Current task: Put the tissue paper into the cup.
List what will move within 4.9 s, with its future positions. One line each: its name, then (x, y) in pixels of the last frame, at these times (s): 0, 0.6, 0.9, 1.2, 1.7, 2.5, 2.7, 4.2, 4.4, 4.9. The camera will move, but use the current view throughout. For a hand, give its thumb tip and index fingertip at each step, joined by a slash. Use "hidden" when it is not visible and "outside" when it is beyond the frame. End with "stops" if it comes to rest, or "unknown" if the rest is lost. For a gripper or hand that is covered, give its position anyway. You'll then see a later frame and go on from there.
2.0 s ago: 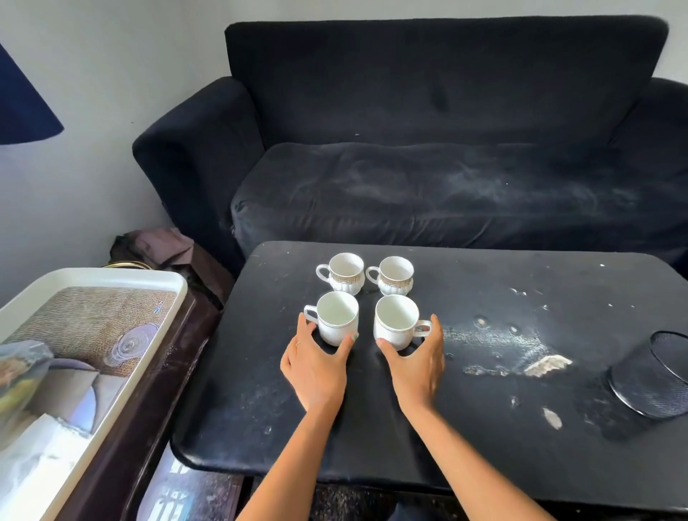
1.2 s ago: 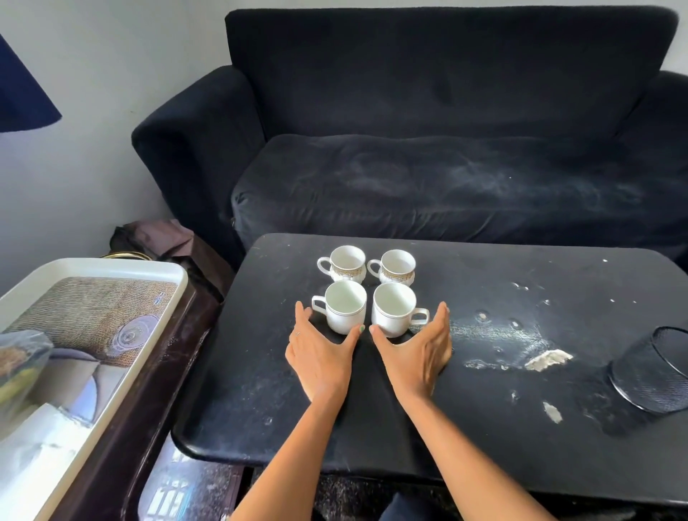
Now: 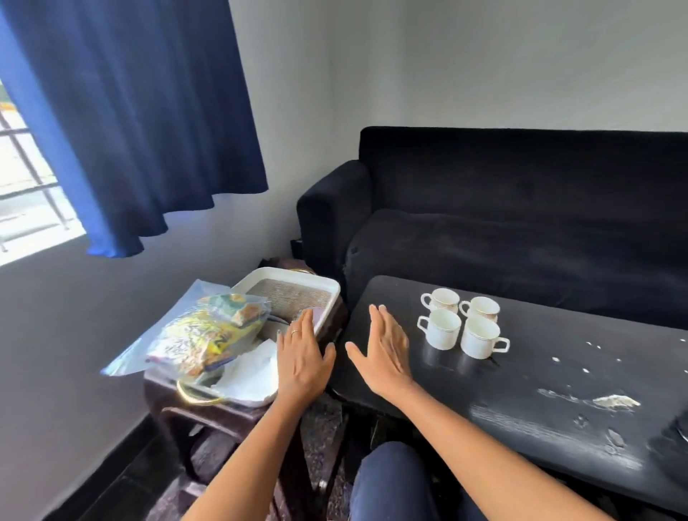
stack of white tissues: (249, 374) (242, 379) (242, 379) (241, 378) (291, 323) (320, 344) (323, 339) (329, 340) (336, 351) (362, 321)
left hand: (330, 340)/(307, 307) (269, 357)/(261, 354) (269, 349)/(260, 352) (268, 349)/(263, 349) (256, 317)/(232, 326) (318, 310)/(324, 321) (313, 314)/(327, 321) (313, 318)/(320, 332) (323, 323)/(330, 341) (350, 300)/(380, 309)
right hand: (348, 337)/(374, 302) (277, 356)/(282, 339) (273, 347)/(279, 345) (274, 351)/(276, 352) (291, 326)/(295, 318) (308, 329)/(312, 326) (316, 329)/(317, 324) (330, 318)/(332, 320) (333, 318)/(332, 313) (377, 303)/(379, 301)

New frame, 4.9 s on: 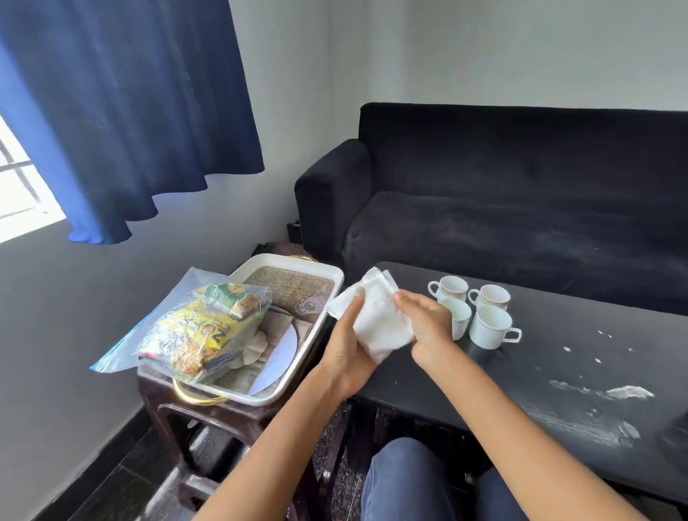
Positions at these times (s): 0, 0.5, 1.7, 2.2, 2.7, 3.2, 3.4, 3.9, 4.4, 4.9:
stack of white tissues: (376, 314) (387, 330) (659, 354) outside outside (553, 296) stops
black mesh holder cup: hidden outside outside outside outside outside outside outside (638, 371) (569, 335)
left hand: (365, 292)/(397, 301) (386, 316)/(387, 321) (667, 342)/(672, 345) outside outside outside outside outside (641, 378)/(616, 335) (560, 334)/(551, 296)
right hand: (392, 295)/(394, 292) (416, 314)/(418, 322) outside outside outside outside outside outside (655, 379)/(683, 346) (591, 364)/(606, 321)

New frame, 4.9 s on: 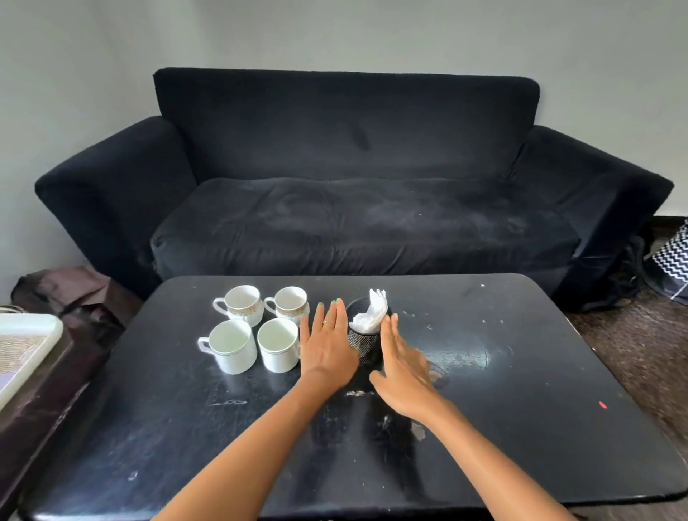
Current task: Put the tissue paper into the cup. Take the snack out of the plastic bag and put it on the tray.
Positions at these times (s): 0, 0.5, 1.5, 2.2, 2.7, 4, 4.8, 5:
black mesh holder cup: (364, 331) (344, 316) (342, 302) stops
left hand: (347, 338)/(335, 293) (319, 308)/(320, 271) (300, 301)/(296, 268) (92, 385)/(64, 323) outside outside outside outside
right hand: (374, 369)/(386, 313) (352, 352)/(362, 297) (340, 324)/(354, 287) (144, 363)/(163, 298) outside outside outside outside

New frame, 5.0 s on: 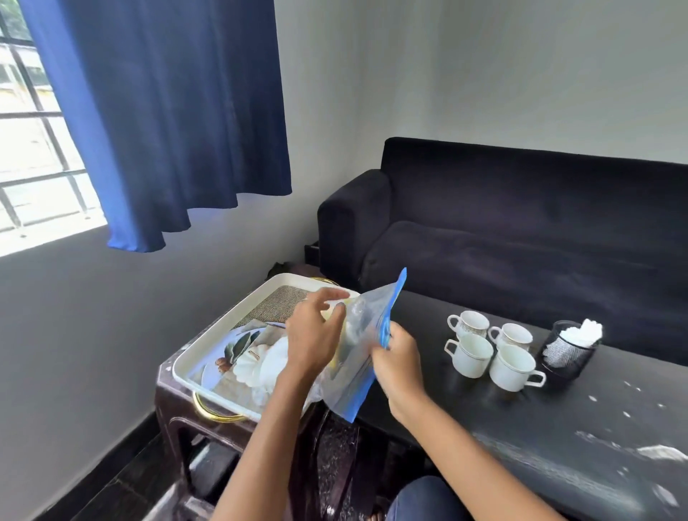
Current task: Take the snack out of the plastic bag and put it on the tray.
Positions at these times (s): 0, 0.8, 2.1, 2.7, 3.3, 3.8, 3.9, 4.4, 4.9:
clear zip bag with blue seal: (349, 346) (329, 385) (336, 389) (342, 391) (336, 388) (335, 389) (335, 388) (337, 391) (341, 385)
yellow snack packet: (342, 328) (324, 344) (322, 354) (323, 353) (324, 352) (324, 352) (324, 353) (324, 350) (323, 347)
left hand: (341, 304)/(353, 298) (417, 341)/(423, 352) (427, 358)/(426, 358) (428, 359)/(426, 364) (425, 357)/(418, 360) (411, 345)/(408, 349) (412, 346)/(411, 350) (408, 367)/(404, 380) (396, 340)/(393, 351)
right hand: (373, 344)/(362, 333) (418, 357)/(418, 355) (435, 369)/(430, 366) (435, 366)/(427, 367) (436, 367)/(428, 368) (435, 361)/(433, 366) (433, 359)/(429, 365) (422, 377)/(421, 379) (411, 376)/(410, 380)

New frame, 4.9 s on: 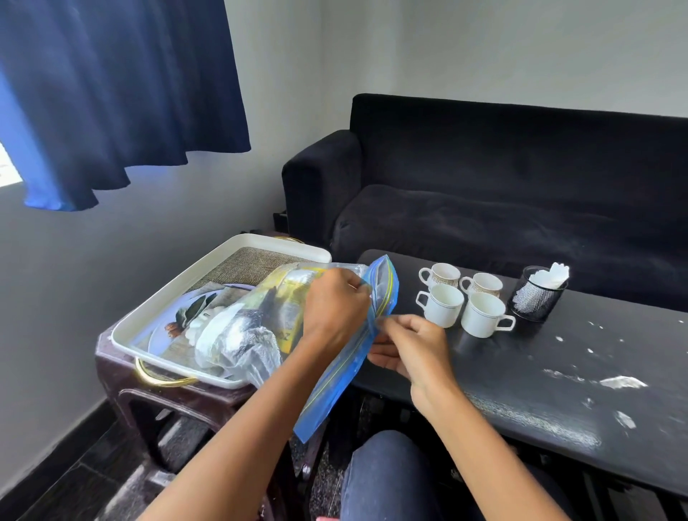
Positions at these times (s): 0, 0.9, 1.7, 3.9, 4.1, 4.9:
clear zip bag with blue seal: (296, 331) (311, 325) (317, 308) hidden hidden (321, 306)
yellow snack packet: (285, 303) (284, 293) (291, 288) hidden hidden (300, 284)
left hand: (360, 285)/(357, 298) (355, 293)/(360, 302) (352, 306)/(350, 315) (224, 276)/(221, 290) unknown
right hand: (377, 320)/(375, 324) (394, 324)/(392, 329) (394, 337)/(393, 346) unknown

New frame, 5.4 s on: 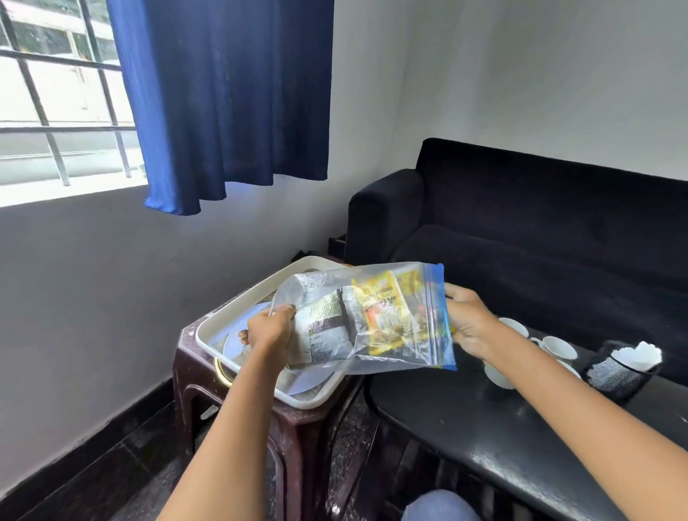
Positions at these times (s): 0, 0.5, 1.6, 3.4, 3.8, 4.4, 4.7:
clear zip bag with blue seal: (363, 319) (341, 305) (266, 291) (352, 349) (338, 335) (266, 297) (253, 273)
yellow snack packet: (389, 312) (423, 307) (351, 280) (383, 261) stops
small green and white snack packet: hidden hidden hidden hidden (366, 328) (398, 275) (365, 303)
left hand: (293, 308)/(294, 311) (262, 289)/(266, 293) (209, 316)/(208, 321) (293, 288)/(296, 300) (262, 301)/(267, 287) (183, 337)/(176, 317) (182, 332)/(168, 314)
right hand: (419, 312)/(413, 296) (437, 306)/(427, 277) (339, 332)/(339, 333) unknown

